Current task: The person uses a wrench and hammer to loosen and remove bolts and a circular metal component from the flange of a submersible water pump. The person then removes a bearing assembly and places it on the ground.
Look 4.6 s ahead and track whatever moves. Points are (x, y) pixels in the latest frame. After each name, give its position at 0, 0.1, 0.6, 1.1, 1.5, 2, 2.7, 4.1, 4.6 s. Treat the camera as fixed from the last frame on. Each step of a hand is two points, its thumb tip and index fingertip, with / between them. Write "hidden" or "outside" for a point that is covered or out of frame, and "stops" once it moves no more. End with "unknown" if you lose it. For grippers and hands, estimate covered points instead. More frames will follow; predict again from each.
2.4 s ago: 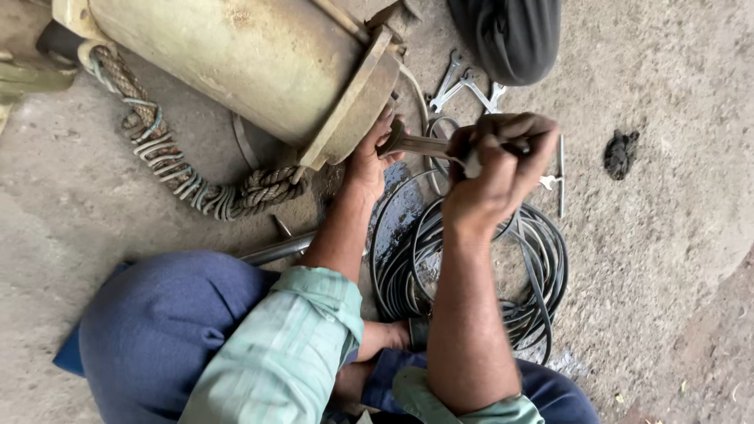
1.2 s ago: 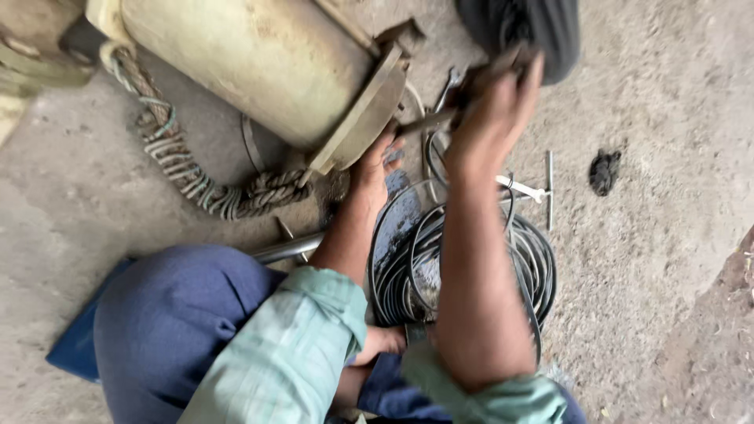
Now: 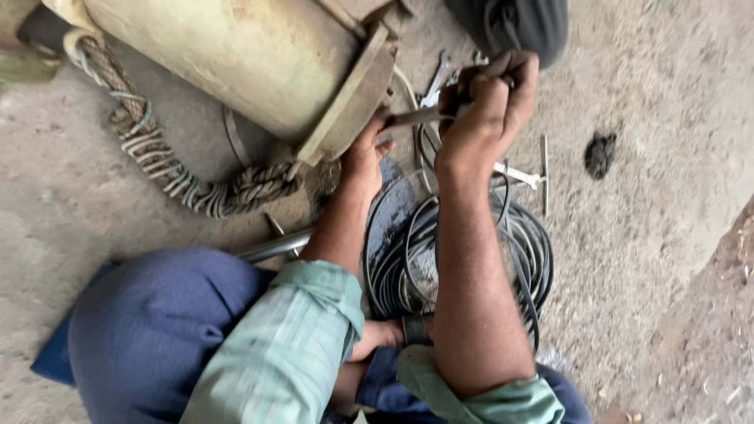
large open-ended steel wrench: (426, 115) (425, 114) (430, 93) (432, 143) (427, 98) (433, 98) (403, 158) (439, 120) (426, 102)
left hand: (383, 115)/(384, 114) (381, 114)/(381, 111) (390, 115)/(387, 116) (375, 127)/(370, 117) (364, 129)/(372, 123) (364, 136)/(372, 129) (374, 120)/(376, 119) (379, 114)/(376, 107) (376, 115)/(377, 111)
right hand: (504, 74)/(496, 75) (506, 68)/(504, 64) outside/(480, 14) (494, 135)/(506, 124) (499, 39)/(493, 37) (519, 51)/(510, 48) (433, 173)/(448, 167) (520, 81)/(517, 69) (487, 52)/(485, 47)

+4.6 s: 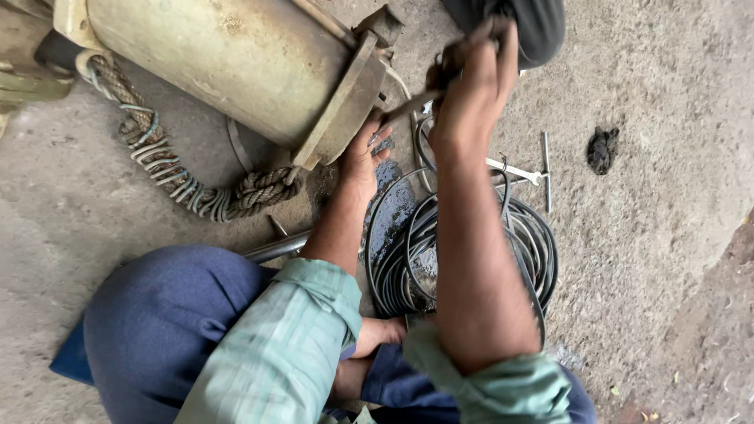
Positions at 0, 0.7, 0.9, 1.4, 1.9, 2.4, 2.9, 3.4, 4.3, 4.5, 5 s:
large open-ended steel wrench: (422, 101) (401, 134) (419, 121) (408, 104) (432, 81) (414, 112) (415, 110) (416, 88) (440, 112) (418, 133) (404, 125)
left hand: (377, 116)/(378, 112) (380, 107)/(381, 109) (381, 113)/(381, 115) (375, 106)/(376, 111) (364, 116)/(373, 116) (365, 116)/(372, 117) (372, 115)/(371, 115) (370, 121)/(371, 115) (369, 128)/(367, 125) (368, 125)/(372, 127) (368, 118)/(370, 117)
right hand: (480, 50)/(477, 45) (459, 120)/(462, 112) (483, 101)/(488, 76) (458, 29)/(448, 32) (520, 6)/(496, 13) (470, 69)/(463, 69) (483, 60)/(475, 57) (472, 4)/(456, 22) (520, 60)/(499, 63) (480, 119)/(486, 113) (446, 101)/(447, 95)

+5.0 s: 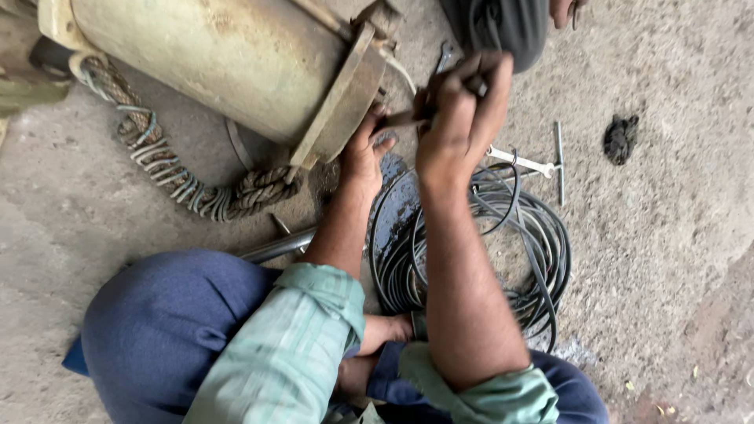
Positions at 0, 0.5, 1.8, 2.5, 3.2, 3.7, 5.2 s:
large open-ended steel wrench: (410, 118) (409, 73) (416, 57) (440, 131) (417, 65) (445, 61) (493, 33)
left hand: (374, 110)/(377, 108) (381, 120)/(377, 111) (384, 113)/(377, 110) (367, 159)/(374, 155) (380, 107)/(385, 117) (374, 107)/(379, 109) (386, 62)/(400, 30)
right hand: (454, 90)/(455, 83) (457, 2)/(446, 28) outside (497, 64)/(494, 59) outside (405, 102)/(422, 82) (316, 235)/(321, 211)

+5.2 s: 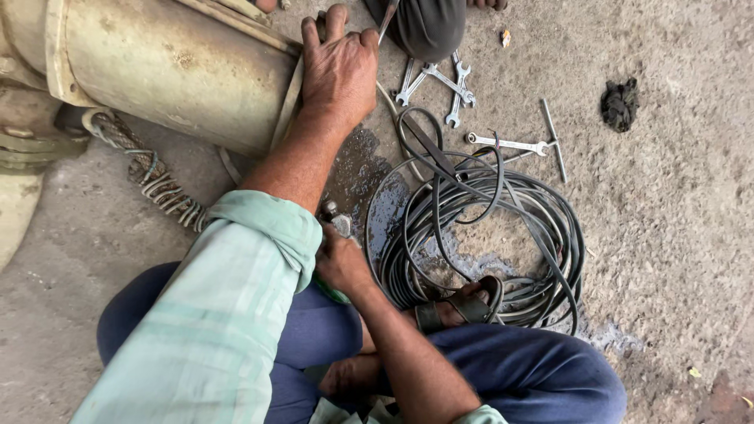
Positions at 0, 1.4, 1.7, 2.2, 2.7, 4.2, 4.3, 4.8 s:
dark flat metal bar: (429, 147) (496, 78) outside outside (416, 16) (380, 133) stops
left hand: (356, 73)/(363, 42) (347, 104)/(332, 101) (348, 101)/(332, 95) (334, 109)/(323, 108) (346, 110)/(333, 99) (276, 51)/(265, 33) (280, 58)/(272, 45) (279, 63)/(276, 48)
right hand: (318, 244)/(321, 221) (518, 95)/(550, 115) outside outside (406, 47)/(410, 42) (357, 112)/(363, 122) (355, 110)/(339, 132) (372, 117)/(381, 132)

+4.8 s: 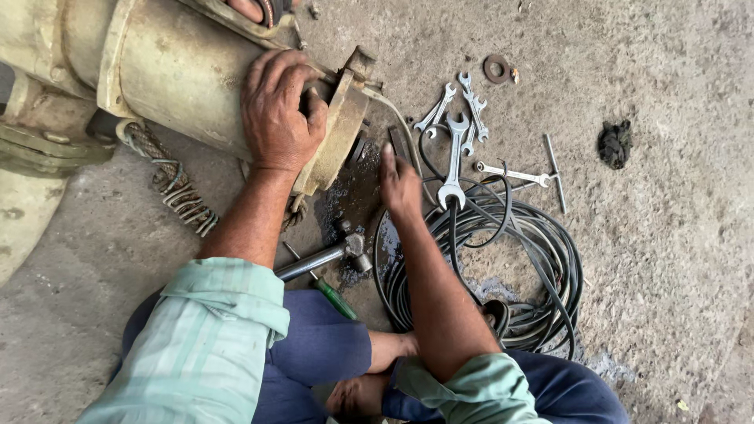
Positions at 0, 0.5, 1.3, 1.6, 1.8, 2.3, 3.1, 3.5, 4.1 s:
ball-peen hammer with steel handle: (316, 259) (316, 259) (316, 259) (316, 259) (316, 259) (316, 259) (317, 267) (455, 205) (420, 277)
dark flat metal bar: (401, 151) (401, 151) (401, 151) (404, 167) (409, 171) (409, 121) (412, 98) (417, 96) (410, 90)
left hand: (311, 90)/(309, 76) (309, 88)/(304, 82) (301, 90)/(305, 83) (301, 85)/(306, 79) (329, 88)/(324, 66) (410, 125)/(393, 117) (396, 119)/(393, 70) (405, 119)/(394, 75) (402, 107)/(389, 79)
right hand: (388, 143)/(393, 157) (377, 141)/(358, 160) (389, 155)/(379, 177) (399, 196)/(423, 194) (410, 187)/(417, 187) (419, 178)/(421, 172) (317, 259)/(321, 253) (431, 197)/(430, 167) (433, 234)/(432, 229)

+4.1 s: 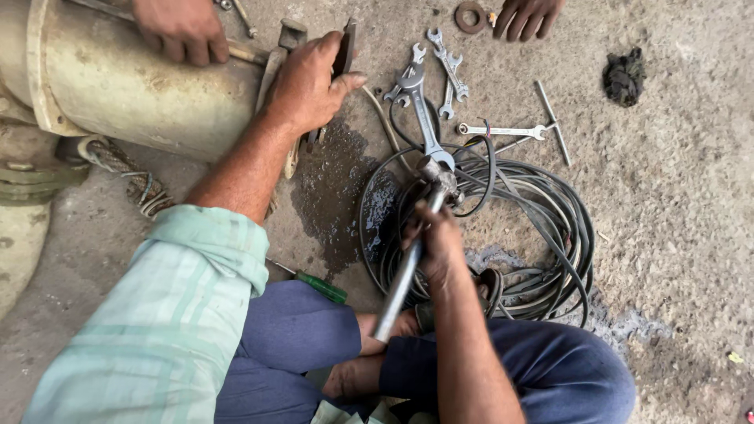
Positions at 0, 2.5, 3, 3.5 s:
dark flat metal bar: (344, 54) (365, 46) (368, 49) (380, 63)
left hand: (362, 77)/(344, 49) (365, 76)/(342, 47) (369, 80)/(346, 52) (367, 94)/(354, 71)

